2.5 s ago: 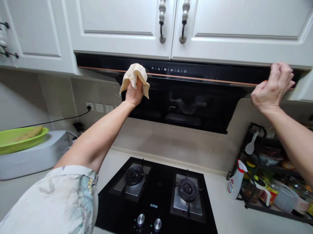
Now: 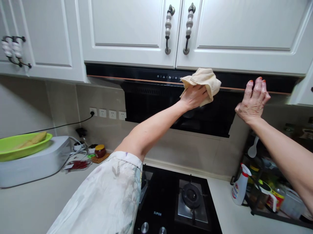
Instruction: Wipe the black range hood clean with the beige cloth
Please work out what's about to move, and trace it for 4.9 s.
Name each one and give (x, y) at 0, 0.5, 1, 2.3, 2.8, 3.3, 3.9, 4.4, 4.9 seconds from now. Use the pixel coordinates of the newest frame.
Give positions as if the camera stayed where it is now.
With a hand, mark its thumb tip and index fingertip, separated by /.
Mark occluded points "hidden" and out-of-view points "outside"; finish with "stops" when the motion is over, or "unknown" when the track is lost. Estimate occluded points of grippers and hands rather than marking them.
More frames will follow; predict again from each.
beige cloth: (203, 83) (133, 76) (88, 78) (220, 82) (275, 85) (241, 84) (157, 78) (164, 86) (171, 93)
left hand: (203, 93)/(208, 91) (142, 86)/(145, 81) (109, 81)/(103, 76) (226, 95)/(229, 91) (276, 97)/(285, 96) (239, 98)/(251, 90) (166, 88)/(169, 84) unknown
right hand: (239, 100)/(249, 82) (239, 103)/(252, 82) (244, 106)/(257, 82) (236, 120)/(236, 99) (261, 126)/(266, 104) (251, 123)/(252, 103) (223, 120)/(218, 106) (211, 122)/(203, 110) (212, 118)/(204, 106)

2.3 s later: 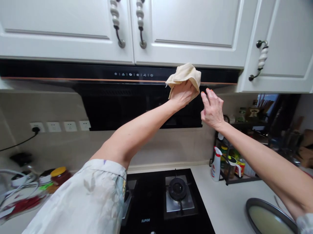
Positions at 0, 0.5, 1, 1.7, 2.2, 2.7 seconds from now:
beige cloth: (184, 77) (227, 77) (202, 78) (118, 77) (129, 85) (139, 92)
left hand: (191, 89)/(194, 85) (229, 88)/(235, 86) (203, 91)/(211, 83) (131, 87)/(135, 82) unknown
right hand: (203, 111)/(200, 92) (222, 113)/(222, 94) (214, 112)/(213, 95) (192, 113)/(186, 100) (182, 117)/(173, 106) (182, 112)/(174, 102)

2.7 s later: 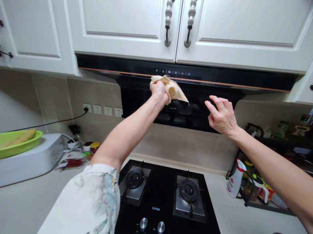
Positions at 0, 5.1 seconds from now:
right hand: (211, 114)/(204, 102) (232, 102)/(240, 84)

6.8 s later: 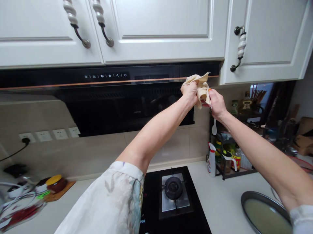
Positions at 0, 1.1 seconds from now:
left hand: (198, 79)/(195, 78) (90, 91)/(92, 91)
right hand: (208, 86)/(204, 91) (200, 77)/(202, 77)

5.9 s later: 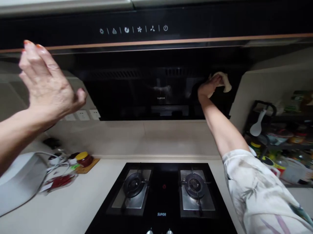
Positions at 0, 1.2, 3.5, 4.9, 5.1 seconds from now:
beige cloth: (222, 81) (239, 89) hidden (101, 96) (111, 99)
left hand: (91, 87)/(39, 46) (165, 176)/(167, 166) (111, 221)/(115, 205) (124, 218)/(120, 206) (124, 218)/(120, 205)
right hand: (211, 78)/(218, 76) (226, 91)/(234, 83) unknown

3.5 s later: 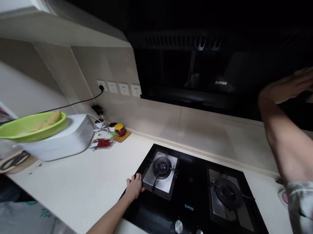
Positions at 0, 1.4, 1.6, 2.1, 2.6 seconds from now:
beige cloth: hidden (145, 69) (155, 74) (123, 27) hidden
left hand: (140, 188)/(142, 175) (149, 189)/(146, 177) stops

